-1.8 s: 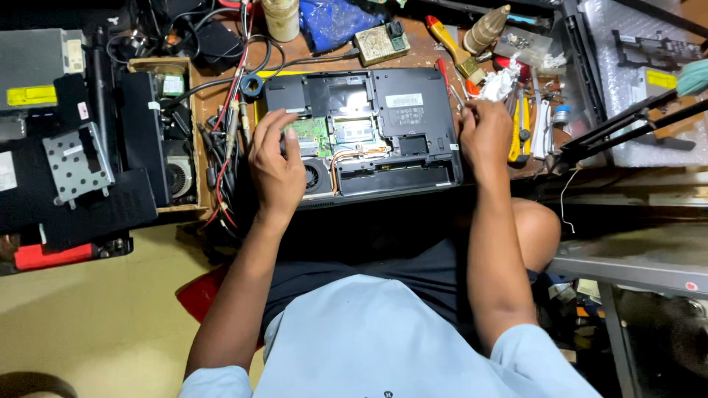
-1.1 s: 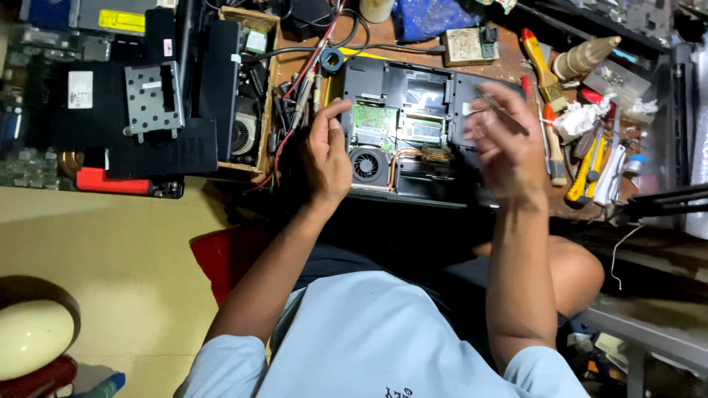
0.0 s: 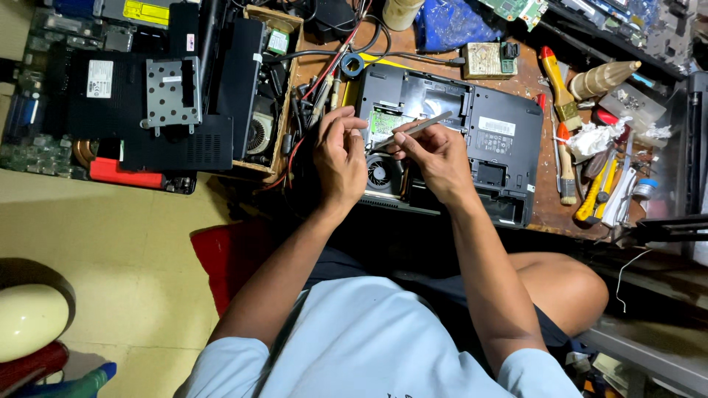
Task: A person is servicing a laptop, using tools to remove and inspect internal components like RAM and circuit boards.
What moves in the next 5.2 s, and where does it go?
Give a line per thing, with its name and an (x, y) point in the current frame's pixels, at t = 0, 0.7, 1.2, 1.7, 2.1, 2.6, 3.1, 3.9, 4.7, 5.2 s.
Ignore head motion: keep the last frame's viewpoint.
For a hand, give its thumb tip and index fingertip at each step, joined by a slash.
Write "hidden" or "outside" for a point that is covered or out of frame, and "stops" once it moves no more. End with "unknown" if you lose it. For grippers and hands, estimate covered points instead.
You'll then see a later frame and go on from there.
right hand: (395, 135)/(392, 130) (390, 132)/(389, 129) (392, 132)/(390, 131) (391, 131)/(389, 130) (391, 132)/(390, 130) (392, 134)/(390, 132) (392, 134)/(391, 131) (390, 139)/(386, 138) stops

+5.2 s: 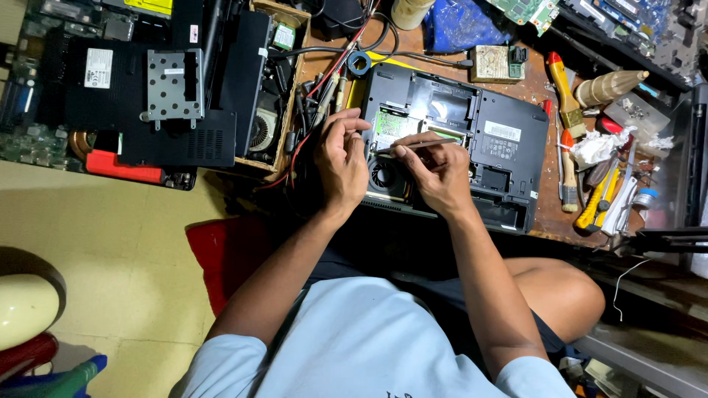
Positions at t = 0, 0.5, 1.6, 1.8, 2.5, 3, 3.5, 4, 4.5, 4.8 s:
metal tweezers: (417, 145) (416, 145) (408, 139) (412, 140) (411, 145) (411, 153) (388, 165) (386, 169) (388, 175) (407, 179)
right hand: (399, 149)/(396, 143) (397, 148)/(393, 146) (390, 149)/(387, 144) (398, 146)/(394, 143) (392, 151)/(386, 147) (406, 152)/(397, 148) (393, 173)/(385, 161) (389, 173)/(382, 163) (392, 178)/(379, 157) (403, 183)/(391, 164)

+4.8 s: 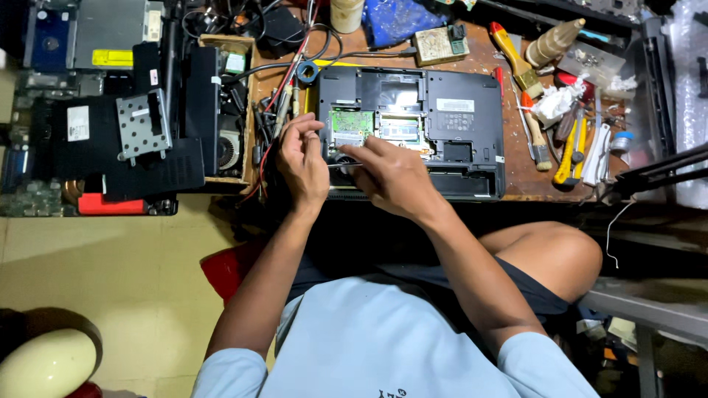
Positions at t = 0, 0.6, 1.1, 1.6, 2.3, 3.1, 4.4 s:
metal tweezers: (356, 164) (523, 114) (527, 125) stops
left hand: (311, 136)/(322, 129) (396, 148)/(388, 150) (374, 139)/(369, 141) (342, 133)/(352, 128) (353, 141)/(346, 117) (357, 143)/(347, 116) (358, 146)/(347, 117)
right hand: (357, 169)/(341, 153) (514, 144)/(520, 124) (396, 152)/(395, 140) (382, 140)/(379, 136) (378, 142)/(374, 140) (376, 143)/(374, 141) (382, 151)/(369, 150)

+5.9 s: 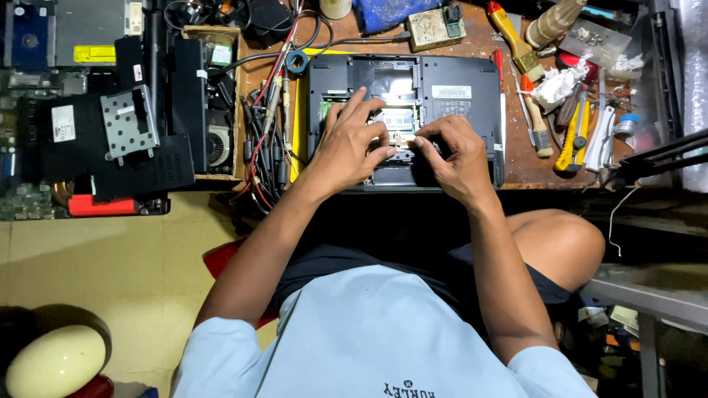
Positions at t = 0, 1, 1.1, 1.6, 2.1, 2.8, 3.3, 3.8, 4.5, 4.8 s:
red-handled screwdriver: (502, 99) (502, 99) (502, 99) (502, 99) (502, 99) (502, 99) (518, 97) (551, 80) (517, 90) (520, 91)
left hand: (394, 153)/(381, 150) (389, 138)/(373, 146) (389, 132)/(375, 141) (352, 138)/(328, 102) (435, 146)/(425, 119) (426, 144)/(419, 131) (422, 142)/(421, 131) (473, 108)/(474, 77) (448, 97)/(448, 78) (453, 98)/(459, 81)
right hand: (416, 138)/(415, 136) (420, 143)/(421, 146) (435, 134)/(432, 137) (549, 127)/(533, 120) (502, 138)/(508, 134) (518, 126)/(531, 124) (536, 125)/(534, 119) (511, 76)/(502, 73) (487, 89)/(482, 85) (483, 90)/(479, 86)

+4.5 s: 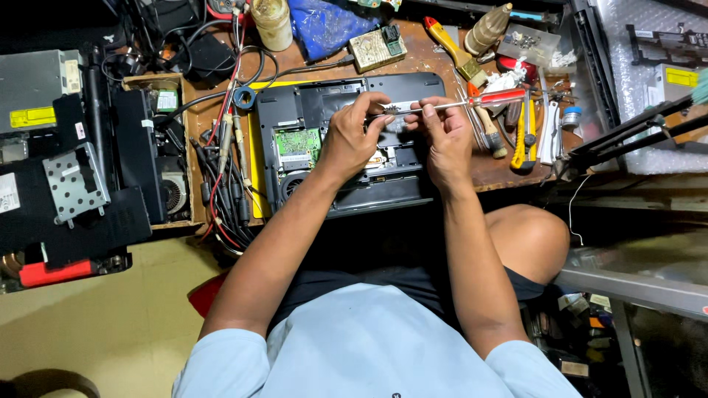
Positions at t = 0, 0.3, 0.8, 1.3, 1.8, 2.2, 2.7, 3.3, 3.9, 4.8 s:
red-handled screwdriver: (457, 104) (458, 105) (462, 106) (461, 109) (464, 107) (496, 95) (440, 104) (413, 109) stops
left hand: (392, 119)/(389, 101) (397, 119)/(399, 103) (391, 117)/(399, 114) (378, 104)/(380, 107) (382, 107)/(382, 113) (354, 92)/(355, 62) (377, 127)/(386, 112) (384, 136)/(385, 144) (399, 118)/(402, 125) (380, 130)/(405, 137)
right hand: (429, 105)/(425, 102) (425, 108)/(421, 104) (427, 109)/(425, 105) (444, 105)/(441, 102) (445, 105)/(441, 101) (439, 110)/(433, 113) (404, 126)/(406, 132) (393, 121)/(403, 93) (391, 99)/(398, 66) (400, 100)/(413, 89)

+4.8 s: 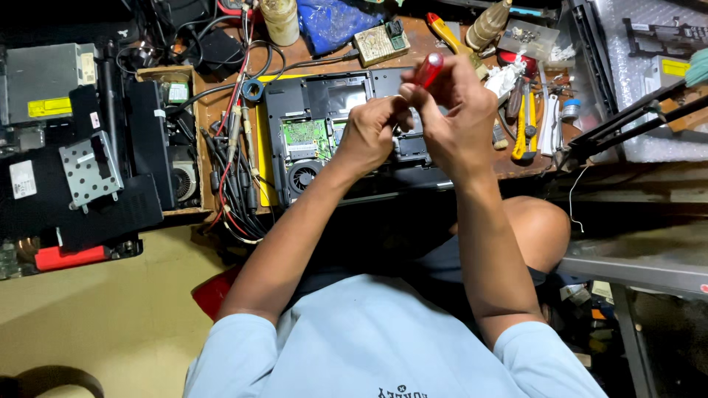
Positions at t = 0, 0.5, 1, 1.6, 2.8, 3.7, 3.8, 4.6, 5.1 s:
red-handled screwdriver: (414, 97) (414, 95) (410, 97) (446, 88) (416, 126) (312, 96) (296, 97) (265, 123) (247, 117)
left hand: (386, 119)/(411, 125) (391, 125)/(404, 131) (397, 114)/(398, 129) (367, 142)/(378, 113) (306, 137)/(316, 148) (224, 150)/(225, 132) (225, 155)/(224, 137) (266, 141)/(263, 140) (270, 138)/(253, 133)
right hand: (406, 84)/(419, 73) (411, 90)/(411, 75) (406, 100)/(408, 53) (429, 88)/(431, 79) (376, 127)/(380, 128) (279, 122)/(282, 121) (271, 130)/(274, 131) (255, 146)/(259, 132) (226, 108)/(250, 102)

